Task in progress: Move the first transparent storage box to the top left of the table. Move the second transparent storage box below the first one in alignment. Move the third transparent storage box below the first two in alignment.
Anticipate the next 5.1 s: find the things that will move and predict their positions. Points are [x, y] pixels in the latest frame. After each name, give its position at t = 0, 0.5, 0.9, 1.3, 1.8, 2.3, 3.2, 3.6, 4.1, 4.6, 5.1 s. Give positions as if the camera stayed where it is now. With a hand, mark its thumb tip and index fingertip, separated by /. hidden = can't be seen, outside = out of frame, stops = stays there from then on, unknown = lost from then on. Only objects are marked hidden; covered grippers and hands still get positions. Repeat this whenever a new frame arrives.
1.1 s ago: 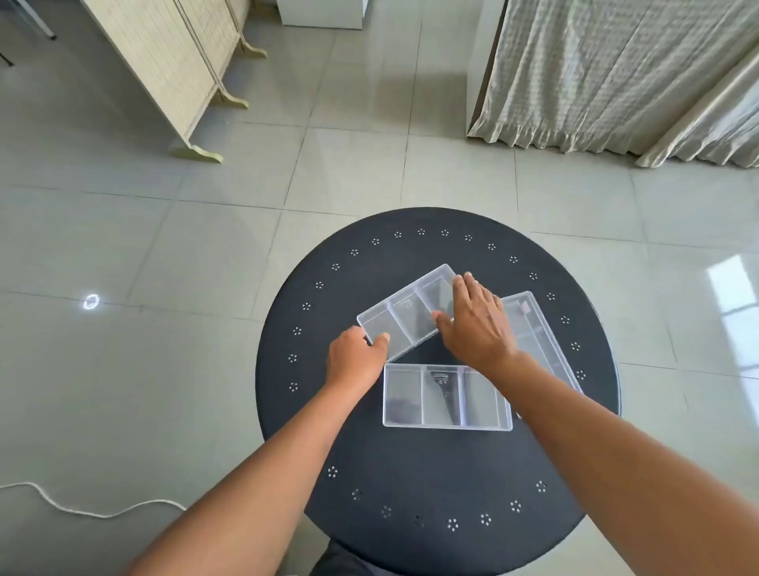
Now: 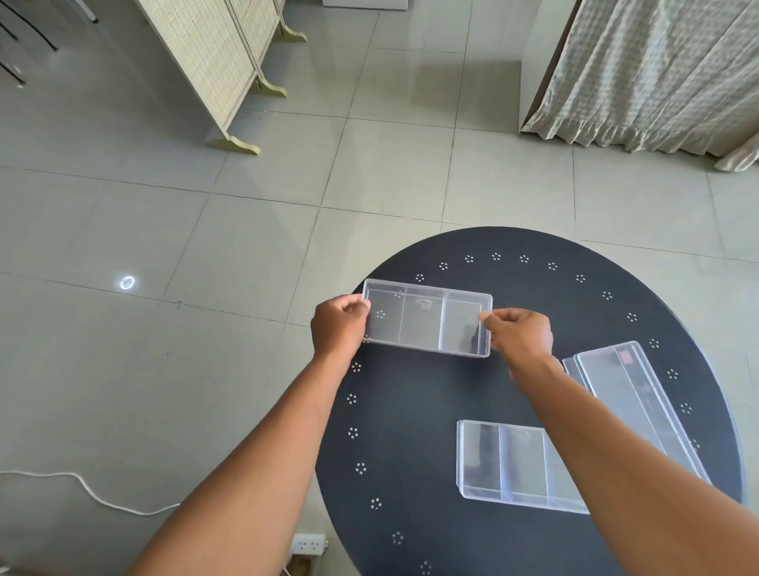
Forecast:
transparent storage box: [525, 467] [525, 467] [525, 467] [525, 467] [530, 462] [508, 469] [409, 378] [406, 369] stops
left hand: [363, 302]/[363, 299] [361, 298]/[360, 290] [355, 300]/[347, 290] [397, 399]/[406, 395] [470, 480]/[465, 483] [444, 493]/[463, 486] [341, 376]/[347, 376] [342, 368]/[348, 363] [342, 364]/[347, 359] [385, 369]/[393, 371] [593, 385]/[589, 390]
right hand: [484, 312]/[485, 322] [474, 310]/[477, 318] [480, 309]/[480, 320] [572, 395]/[566, 398] [647, 511]/[633, 518] [604, 511]/[589, 523] [474, 401]/[464, 413] [471, 390]/[461, 401] [471, 386]/[461, 399] [545, 412]/[534, 427] [728, 499]/[710, 495]

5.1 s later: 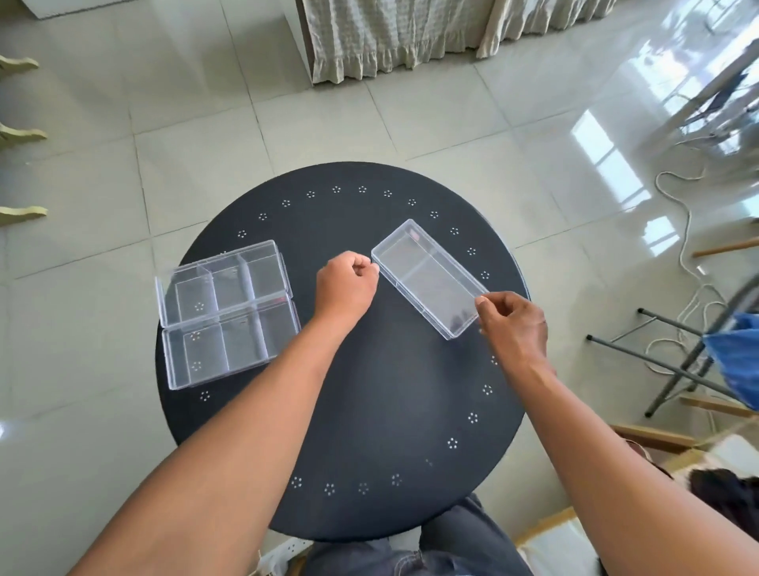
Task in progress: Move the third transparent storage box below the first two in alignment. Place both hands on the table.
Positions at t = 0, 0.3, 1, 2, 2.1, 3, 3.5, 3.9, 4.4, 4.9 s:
transparent storage box: [429, 278] [432, 277] [399, 320] [252, 409] [249, 403] stops
left hand: [371, 268]/[374, 274] [403, 285]/[390, 299] [348, 345]/[345, 366] [169, 440]/[179, 449] [169, 432]/[182, 432] [169, 410]/[171, 388] [165, 407]/[167, 393] [250, 373]/[245, 349] [386, 350]/[367, 324] [387, 339]/[359, 316]
right hand: [483, 298]/[477, 303] [479, 289]/[481, 283] [443, 285]/[454, 295] [312, 383]/[334, 401] [309, 380]/[326, 398] [308, 363]/[289, 366] [309, 362]/[314, 372] [373, 340]/[382, 340] [429, 324]/[436, 295] [412, 329]/[418, 297]

